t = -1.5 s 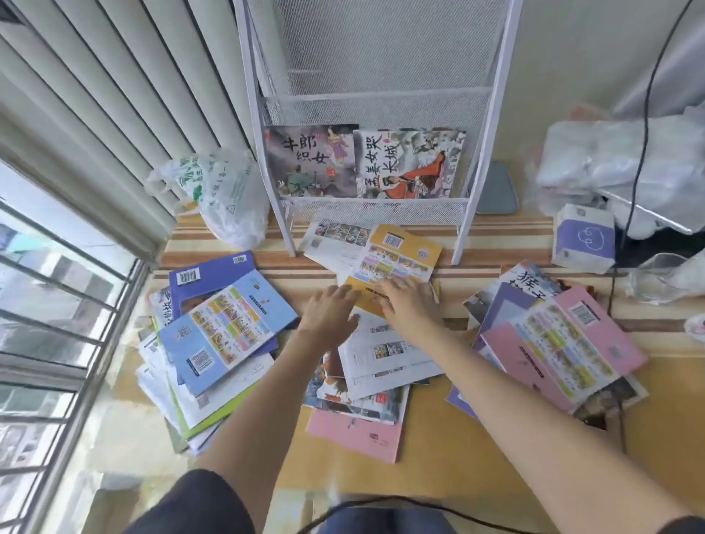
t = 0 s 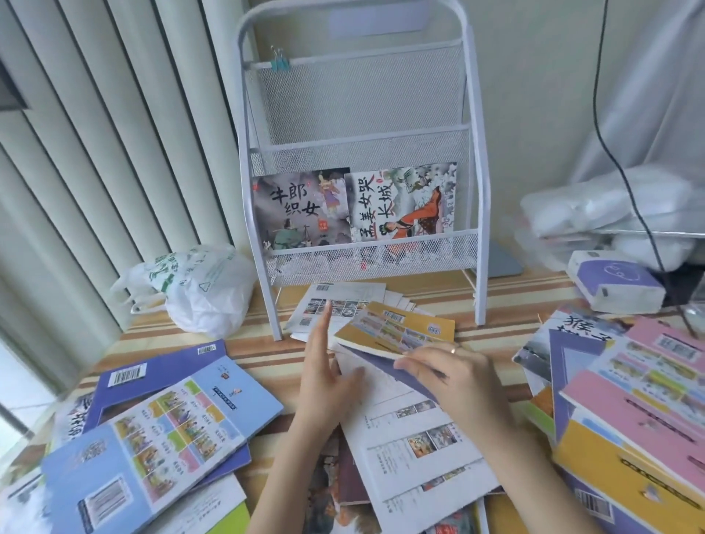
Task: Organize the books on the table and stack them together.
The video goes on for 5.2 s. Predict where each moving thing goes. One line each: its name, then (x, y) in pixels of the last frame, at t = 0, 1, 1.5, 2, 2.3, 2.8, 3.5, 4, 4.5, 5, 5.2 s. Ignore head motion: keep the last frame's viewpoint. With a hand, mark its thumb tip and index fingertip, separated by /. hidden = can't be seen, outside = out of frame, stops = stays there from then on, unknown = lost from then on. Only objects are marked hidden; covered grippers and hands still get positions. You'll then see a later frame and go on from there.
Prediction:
yellow idiom book with two children (成语接龙): (394, 333) (387, 375) (387, 379) (386, 386) (380, 341) (371, 261) hidden hidden hidden hidden hidden
light blue idiom book (成语接龙): (163, 446) (163, 446) (153, 443) (304, 337) (348, 351) (385, 377) (410, 365) (461, 422) (466, 433) (431, 431) hidden
pink idiom book (成语填字): (655, 396) (655, 396) (655, 396) (655, 396) (655, 396) (655, 396) (655, 396) (673, 391) (645, 346) (533, 371) (464, 423)
left hand: (361, 364)/(341, 304) (309, 358)/(284, 330) (276, 387)/(261, 365) (196, 303)/(225, 310) (208, 267)/(237, 308) (293, 283)/(303, 305) (378, 322)/(375, 313) (424, 372)/(394, 355) (416, 373)/(421, 358) (405, 341)/(431, 355) (439, 357)/(430, 354)
right hand: (398, 359)/(398, 360) (413, 350)/(405, 354) (411, 350)/(404, 362) (406, 353)/(405, 368) (407, 336)/(400, 335) (436, 317)/(424, 301) (456, 331)/(444, 319) (575, 397)/(611, 366) (695, 364)/(673, 349) (557, 226)/(531, 233) (453, 323)/(434, 299)

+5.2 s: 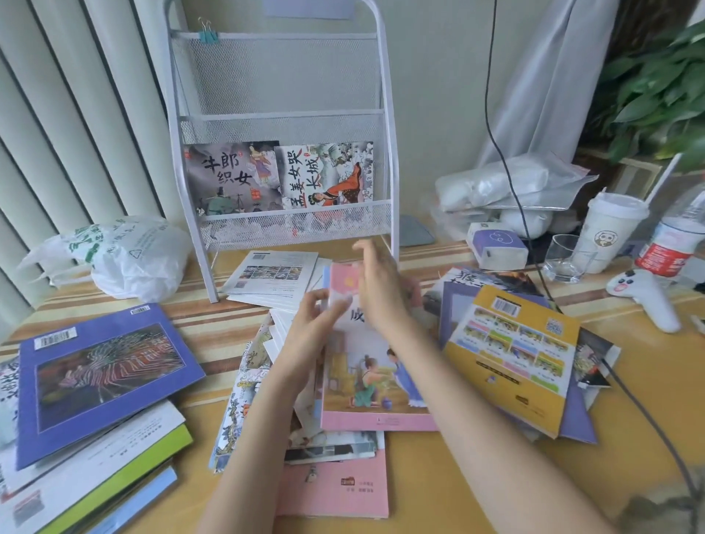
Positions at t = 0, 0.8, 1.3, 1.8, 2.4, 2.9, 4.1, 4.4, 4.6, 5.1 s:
pink idiom book (成语填字): (374, 352) (374, 360) (374, 362) (325, 364) (328, 396) hidden hidden hidden hidden hidden
yellow idiom story book (成语故事): (512, 358) (516, 362) (469, 303) (377, 353) (384, 357) (357, 300) (374, 322) (380, 316) (391, 309) (404, 315)
bunch of white-backed booklets with green monk cover (三个和尚): (275, 281) (275, 281) (275, 281) (275, 281) (275, 281) (275, 281) (293, 288) (305, 297) (311, 308) (314, 333)
left hand: (350, 295)/(346, 297) (342, 324)/(325, 293) (343, 321)/(346, 295) (337, 292)/(356, 298) (336, 322)/(336, 291) (316, 282)/(286, 221) (274, 279)/(229, 284) (301, 290)/(261, 299) (297, 306)/(268, 301) (309, 311)/(273, 290)
right hand: (366, 273)/(351, 254) (425, 350)/(465, 329) (497, 261)/(491, 276) (349, 250)/(351, 243) (442, 336)/(454, 301) (414, 257)/(417, 243) (405, 287)/(407, 300) (407, 283)/(406, 299) (421, 278)/(416, 292) (440, 288)/(434, 299)

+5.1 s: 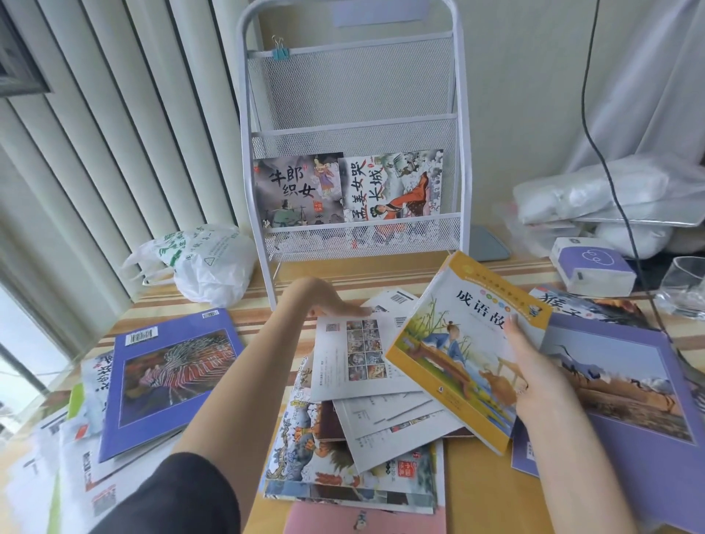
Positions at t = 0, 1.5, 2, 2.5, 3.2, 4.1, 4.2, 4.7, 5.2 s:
yellow idiom story book (成语故事): (471, 348) (257, 259) (256, 262) (259, 265) (254, 274) stops
bunch of white-backed booklets with green monk cover (三个和尚): (369, 352) (395, 399) (395, 399) (395, 399) (388, 402) (366, 299) (379, 306) (388, 335) (361, 331)
left hand: (365, 329)/(330, 302) (255, 280)/(241, 261) (251, 285)/(232, 265) (253, 286)/(216, 270) (412, 364)/(374, 338) (337, 302)/(330, 284) (343, 322)/(342, 309) (301, 317)/(302, 298) (310, 330)/(304, 308)
right hand: (516, 316)/(507, 326) (288, 250)/(332, 231) (318, 319)/(333, 313) (325, 306)/(335, 306) (439, 374)/(439, 356) (475, 335)/(403, 386) (469, 325)/(388, 362) (429, 340)/(430, 332) (449, 281)/(427, 267)

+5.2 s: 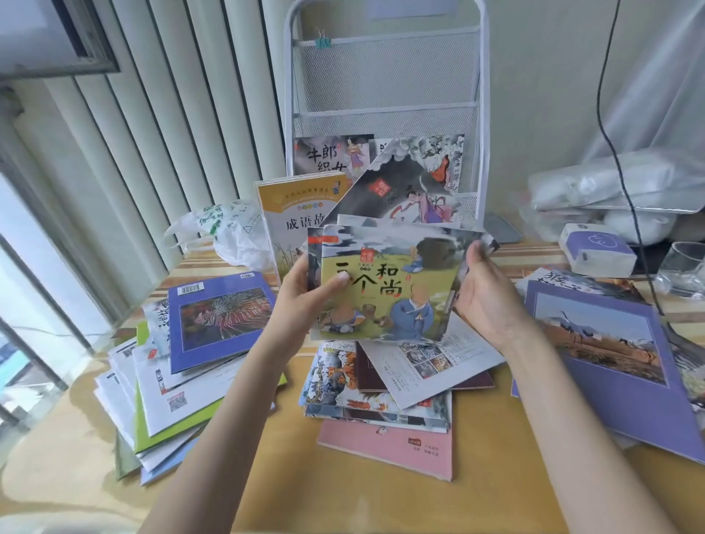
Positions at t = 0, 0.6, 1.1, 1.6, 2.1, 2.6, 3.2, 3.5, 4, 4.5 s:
bunch of white-backed booklets with green monk cover (三个和尚): (388, 281) (383, 299) (387, 297) (386, 302) (394, 303) (396, 299) (393, 295) (398, 286) (404, 281) (403, 285)
dark booklet with moon goddess (嫦娥奔月): (402, 193) hidden hidden hidden hidden hidden (307, 248) (305, 244) (307, 249) (309, 256)
left hand: (347, 276)/(342, 259) (369, 287)/(350, 267) (326, 251)/(341, 251) (317, 242)/(345, 255) (342, 282)/(351, 274) (317, 261)/(333, 272) (323, 267)/(329, 268) (270, 259)/(297, 257) (266, 266)/(303, 263) (308, 213)/(311, 228)
right hand: (466, 234)/(446, 231) (463, 239)/(452, 234) (463, 236)/(456, 234) (447, 238)/(432, 252) (461, 252)/(460, 248) (448, 268)/(457, 259) (421, 281)/(425, 269) (434, 273)/(440, 263) (440, 270)/(447, 262) (443, 270)/(447, 262)

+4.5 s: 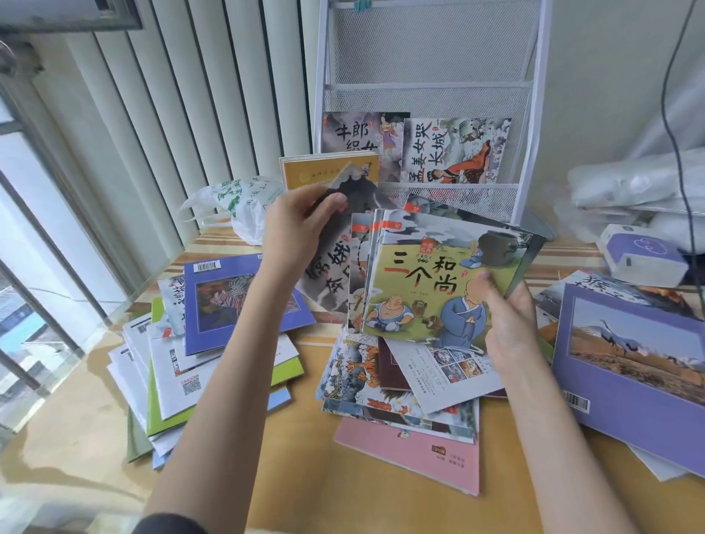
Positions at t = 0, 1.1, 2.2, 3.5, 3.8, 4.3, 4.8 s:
bunch of white-backed booklets with green monk cover (三个和尚): (435, 281) (421, 286) (334, 285) (346, 297) (324, 287) hidden hidden
grey booklet with waves and white back (精卫填海): (449, 369) (449, 369) (451, 352) (465, 288) (404, 303) (376, 299) (319, 282)
brown reptile book with maroon back (爬行动物): (392, 368) (392, 368) (392, 368) (392, 368) (392, 368) (392, 368) (446, 331)
left hand: (339, 196)/(341, 213) (395, 241)/(380, 229) (322, 282)/(325, 285) (340, 290)/(342, 293) (319, 262)/(341, 292) (358, 276)/(351, 270) (302, 261)/(290, 261)
right hand: (487, 270)/(485, 259) (450, 268)/(465, 242) (448, 397)/(443, 326) (529, 226)/(521, 233) (469, 269)/(465, 279) (434, 251)/(433, 251) (427, 406)/(422, 326)

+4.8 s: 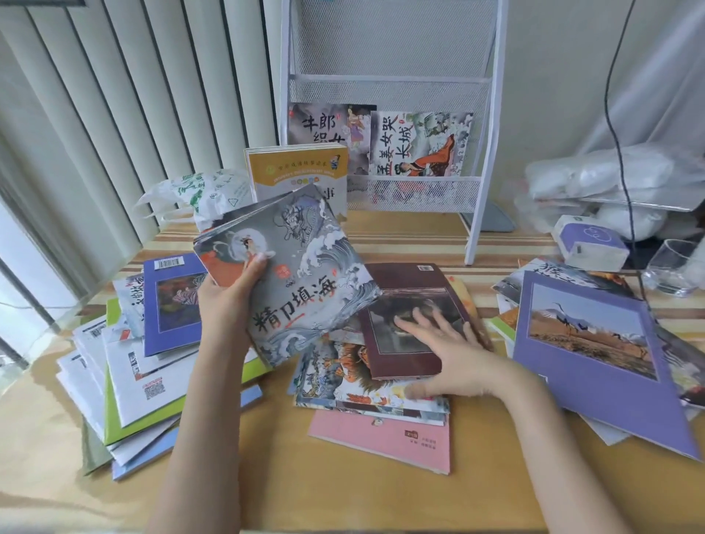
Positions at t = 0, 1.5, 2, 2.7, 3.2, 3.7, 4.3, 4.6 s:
grey booklet with waves and white back (精卫填海): (289, 275) (365, 332) (331, 317) (296, 337) (298, 334) (267, 354) hidden hidden
brown reptile book with maroon back (爬行动物): (416, 319) (582, 320) (587, 337) stops
orange booklet with archer (后羿射日): (468, 308) (468, 308) (444, 301) (424, 301) (428, 295) (340, 309) (261, 268) (262, 276)
illustrated booklet with two boys and cart (两小儿辩日): hidden hidden hidden hidden (408, 321) (408, 321) (400, 301) (400, 300)
left hand: (271, 254)/(259, 255) (348, 301)/(349, 310) (311, 285)/(297, 284) (289, 307)/(281, 317) (288, 308)/(280, 318) (269, 253)/(298, 285) (252, 258)/(224, 247) (249, 256)/(220, 249)
right hand: (400, 393)/(393, 316) (554, 223)/(539, 226) (408, 331)/(404, 284) (431, 340)/(420, 325) (473, 308)/(441, 293) (379, 338)/(378, 349) (408, 326)/(417, 272) (417, 323)/(408, 301)

